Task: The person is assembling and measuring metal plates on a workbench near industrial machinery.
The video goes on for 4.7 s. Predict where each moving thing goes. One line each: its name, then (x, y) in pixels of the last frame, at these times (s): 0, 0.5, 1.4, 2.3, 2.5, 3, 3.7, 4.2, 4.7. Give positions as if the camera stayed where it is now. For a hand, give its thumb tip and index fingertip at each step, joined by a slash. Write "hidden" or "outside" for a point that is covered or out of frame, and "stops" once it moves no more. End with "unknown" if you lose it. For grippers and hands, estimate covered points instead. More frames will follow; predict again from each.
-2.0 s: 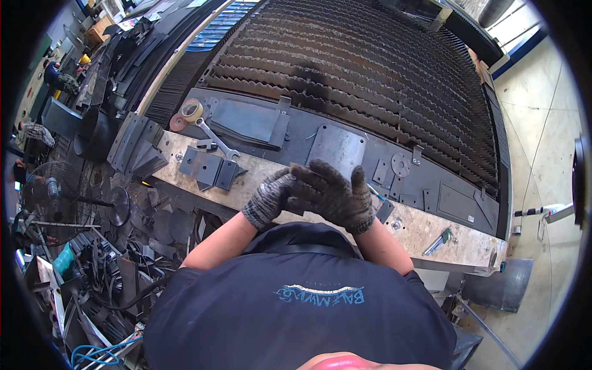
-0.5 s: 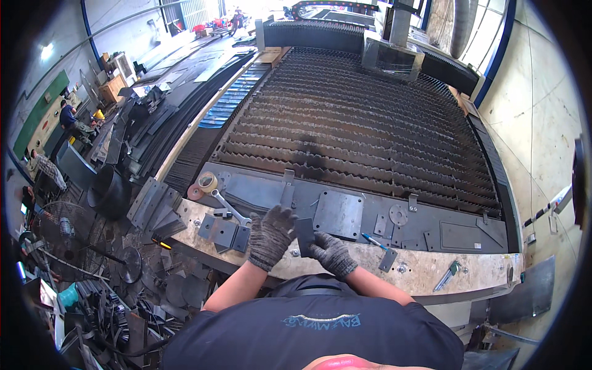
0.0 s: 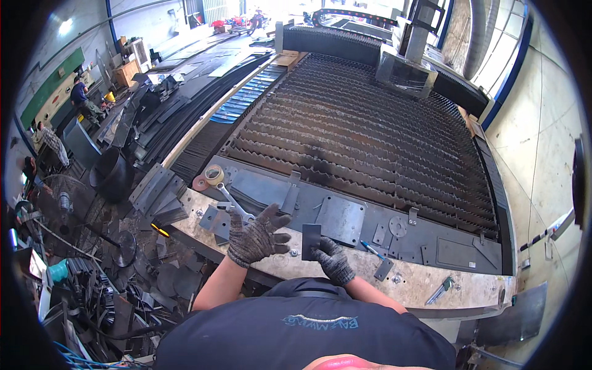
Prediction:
dark glossy rectangular slab: (311, 241) (311, 244) (298, 243) hidden hidden hidden hidden hidden hidden
flat metal file: hidden hidden hidden (335, 255) (335, 256) (330, 255) (329, 257) (372, 262) (401, 269)
left hand: (232, 208)/(274, 208) (278, 235)/(281, 221) (287, 232)/(300, 237) (280, 243)/(283, 250) (275, 246)/(278, 250) stops
right hand: (312, 251)/(309, 241) (318, 247)/(321, 230) (312, 247)/(308, 235) (329, 279)/(337, 275) (331, 277)/(338, 274) (332, 270)/(338, 268) (329, 266)/(339, 262) (369, 268)/(370, 272) (398, 273)/(399, 282)

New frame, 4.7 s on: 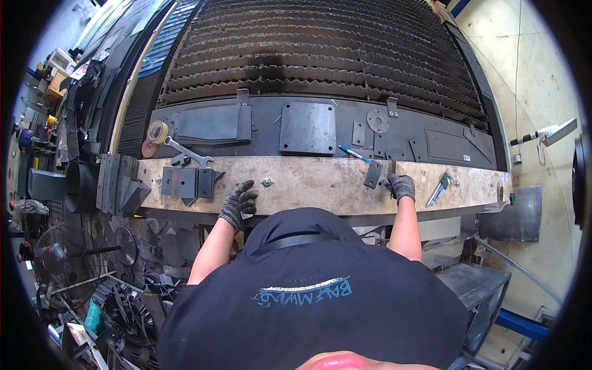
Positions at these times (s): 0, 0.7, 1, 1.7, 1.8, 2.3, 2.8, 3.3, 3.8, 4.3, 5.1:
small steel plate with two holes: (373, 174) (374, 175) (373, 175) (375, 172) (375, 172) (373, 168) (372, 168) (371, 154) (354, 139) (353, 139) (358, 148)
blue pen: (353, 154) (353, 154) (353, 154) (353, 154) (353, 154) (353, 154) (353, 154) (356, 148) (353, 146) (353, 146) (339, 136)
right hand: (390, 175)/(394, 185) (380, 175)/(389, 180) (372, 180)/(385, 180) (368, 184)/(384, 174) (368, 184)/(384, 173) (363, 175)/(393, 159) (366, 173)/(393, 160) (374, 147)/(379, 155) (352, 134)/(366, 124) (353, 139)/(368, 140) (339, 146)/(346, 143)

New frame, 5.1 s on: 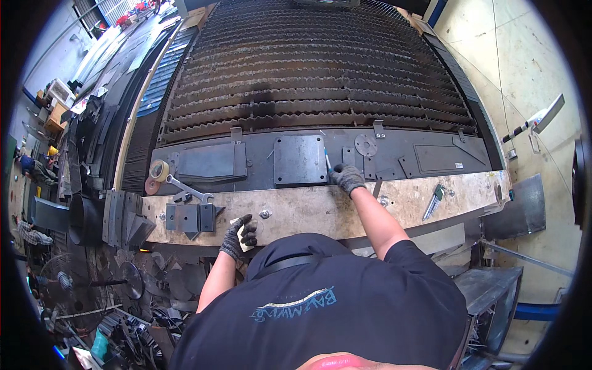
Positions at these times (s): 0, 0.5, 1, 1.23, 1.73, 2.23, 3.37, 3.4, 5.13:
flat metal file: (377, 188) (377, 188) (377, 187) (373, 186) (354, 174) (304, 154) (298, 157) stops
left hand: (244, 218)/(251, 216) (248, 220)/(254, 219) (247, 221)/(254, 220) (247, 220)/(254, 219) (248, 220)/(254, 219) (248, 219)/(254, 220) (246, 220)/(253, 219) (246, 220)/(254, 219) (283, 205)/(282, 195)
right hand: (330, 174)/(337, 170) (350, 181)/(358, 173) (371, 191)/(381, 191) (369, 190)/(379, 189) (344, 175)/(354, 175) (306, 159)/(312, 157) (319, 201)/(326, 181) (319, 201)/(326, 181) (319, 184)/(293, 159)

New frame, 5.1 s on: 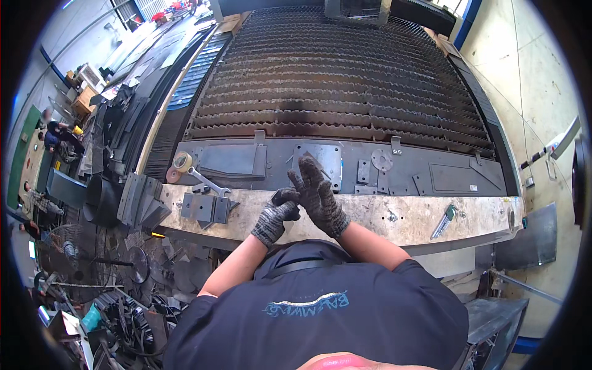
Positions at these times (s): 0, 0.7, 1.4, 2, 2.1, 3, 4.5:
dark glossy rectangular slab: hidden hidden (278, 169) (289, 169) (291, 170) hidden hidden
left hand: (294, 203)/(294, 194) (293, 196)/(293, 190) (293, 171)/(298, 166) (312, 177)/(313, 160) (314, 177)/(314, 160) (196, 187)/(199, 188) (243, 219)/(252, 224)
right hand: (328, 184)/(307, 160) (319, 173)/(302, 149) (286, 183)/(269, 144) (303, 154)/(291, 127) (302, 155)/(298, 120) (330, 214)/(333, 220) (324, 207)/(325, 212)

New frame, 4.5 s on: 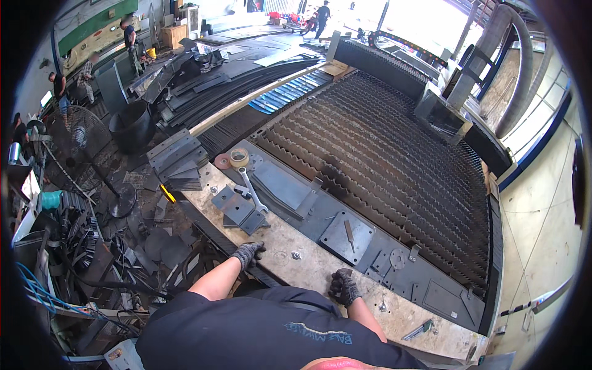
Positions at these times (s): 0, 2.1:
right hand: (337, 272)/(335, 276) (378, 280)/(374, 286)

